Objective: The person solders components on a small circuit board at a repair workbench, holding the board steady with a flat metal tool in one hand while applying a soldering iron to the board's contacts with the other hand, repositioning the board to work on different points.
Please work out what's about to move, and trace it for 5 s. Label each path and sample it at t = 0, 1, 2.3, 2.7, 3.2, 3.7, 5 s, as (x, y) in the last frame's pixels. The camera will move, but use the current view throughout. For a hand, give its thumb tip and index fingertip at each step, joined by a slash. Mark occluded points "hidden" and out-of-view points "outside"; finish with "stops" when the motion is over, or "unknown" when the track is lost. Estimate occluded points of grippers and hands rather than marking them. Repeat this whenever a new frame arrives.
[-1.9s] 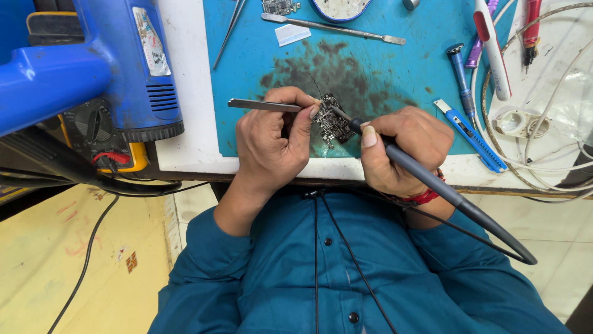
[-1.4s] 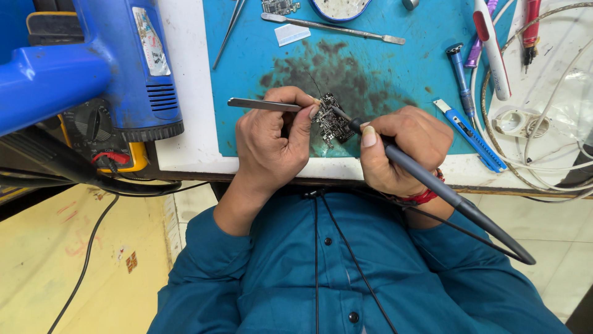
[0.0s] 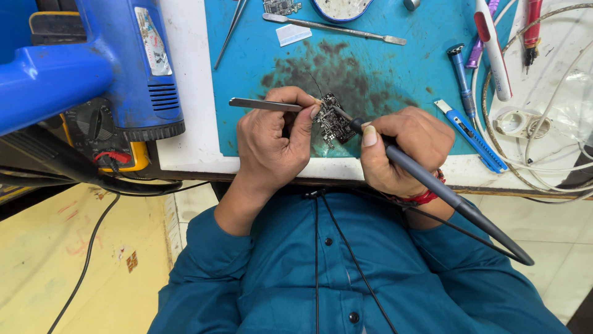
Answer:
small black circuit board: (334, 120) (334, 120) (334, 120) (334, 120) (334, 120) (334, 120) (333, 177)
flat metal tweezers: (273, 106) (269, 107) (274, 109) (274, 106) (273, 106) (273, 107) (258, 160)
grey soldering iron: (420, 173) (406, 176) (409, 178) (409, 172) (406, 172) (408, 172) (408, 236)
left hand: (315, 103)/(309, 101) (313, 105)/(307, 103) (317, 107)/(310, 105) (318, 103)/(311, 101) (316, 103)/(309, 101) (316, 105)/(310, 103) (308, 161)/(301, 156)
right hand: (369, 124)/(373, 128) (356, 129)/(362, 132) (359, 130)/(365, 133) (360, 127)/(367, 128) (357, 127)/(364, 128) (359, 127)/(366, 129) (368, 188)/(372, 172)

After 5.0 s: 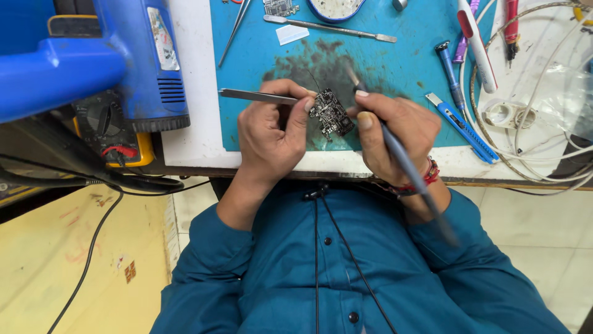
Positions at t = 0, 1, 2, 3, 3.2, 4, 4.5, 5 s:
small black circuit board: (332, 113) (331, 139) (331, 112) stops
flat metal tweezers: (267, 97) (221, 190) (262, 123) (267, 128) (268, 131) (271, 136) (273, 137) (276, 140)
grey soldering iron: (397, 151) (351, 214) (380, 203) (387, 210) (389, 215) (398, 223) stops
left hand: (310, 98)/(303, 94) (270, 182)/(258, 172) (296, 129)/(288, 128) (301, 133)/(293, 132) (304, 136)/(296, 134) (309, 142)/(300, 140) (310, 143)/(302, 141) (313, 145)/(305, 142)
right hand: (361, 112)/(364, 97) (320, 212)/(331, 171) (338, 164)/(350, 170) (343, 169)/(354, 176) (345, 174)/(355, 179) (351, 178)/(361, 184) (352, 180)/(362, 186) (355, 183)/(364, 187)

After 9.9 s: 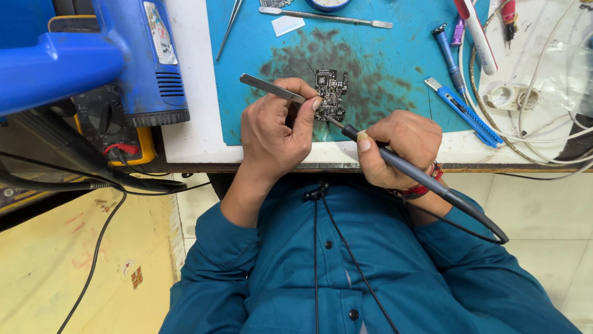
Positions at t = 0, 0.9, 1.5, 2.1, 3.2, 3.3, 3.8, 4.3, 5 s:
small black circuit board: (331, 95) (331, 95) (331, 95) (331, 95) (331, 95) (331, 95) (331, 95) (331, 95) (324, 108)
flat metal tweezers: (281, 92) (281, 92) (282, 92) (280, 91) (281, 91) (281, 91) (283, 91) (282, 92) (279, 112)
grey soldering iron: (411, 171) (412, 170) (413, 170) (412, 168) (409, 167) (409, 166) (417, 169) (415, 170) (358, 145)
left hand: (317, 96)/(310, 95) (317, 96)/(311, 95) (317, 95)/(310, 94) (316, 95)/(309, 94) (315, 95)/(309, 93) (316, 94)/(309, 93) (318, 95)/(310, 94) (317, 97)/(311, 95) (315, 116)/(308, 115)
right hand: (362, 133)/(372, 136) (363, 132)/(373, 136) (365, 130)/(376, 136) (363, 128)/(373, 134) (360, 130)/(372, 135) (361, 129)/(373, 134) (366, 131)/(378, 136) (365, 132)/(377, 137) (339, 132)/(339, 107)

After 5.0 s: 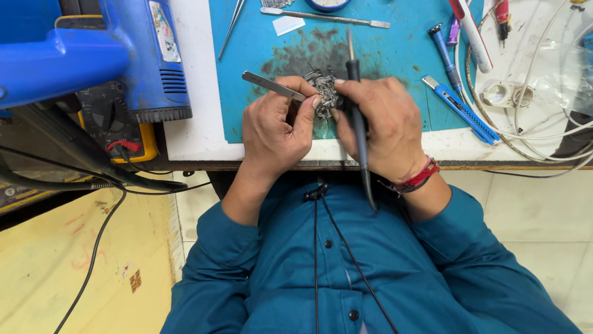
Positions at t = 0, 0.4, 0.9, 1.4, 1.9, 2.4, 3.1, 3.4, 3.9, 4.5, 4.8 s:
small black circuit board: (325, 93) (328, 90) (326, 80) stops
flat metal tweezers: (283, 90) (288, 86) (283, 81) (284, 74) (290, 74) stops
grey soldering iron: (359, 121) (366, 107) (428, 138) (422, 141) (418, 135) stops
left hand: (317, 94)/(310, 93) (321, 90)/(314, 89) (321, 85)/(316, 84) (321, 76)/(313, 74) (325, 77)/(316, 74) (324, 78)/(314, 74) (325, 76)/(317, 74) (325, 76)/(316, 74) (327, 76)/(319, 73) (326, 74)/(318, 70) (325, 73)/(316, 69)
right hand: (340, 110)/(340, 83) (347, 96)/(359, 63) (385, 106)/(388, 96) (367, 104)/(374, 106) (364, 98)/(372, 102) stops

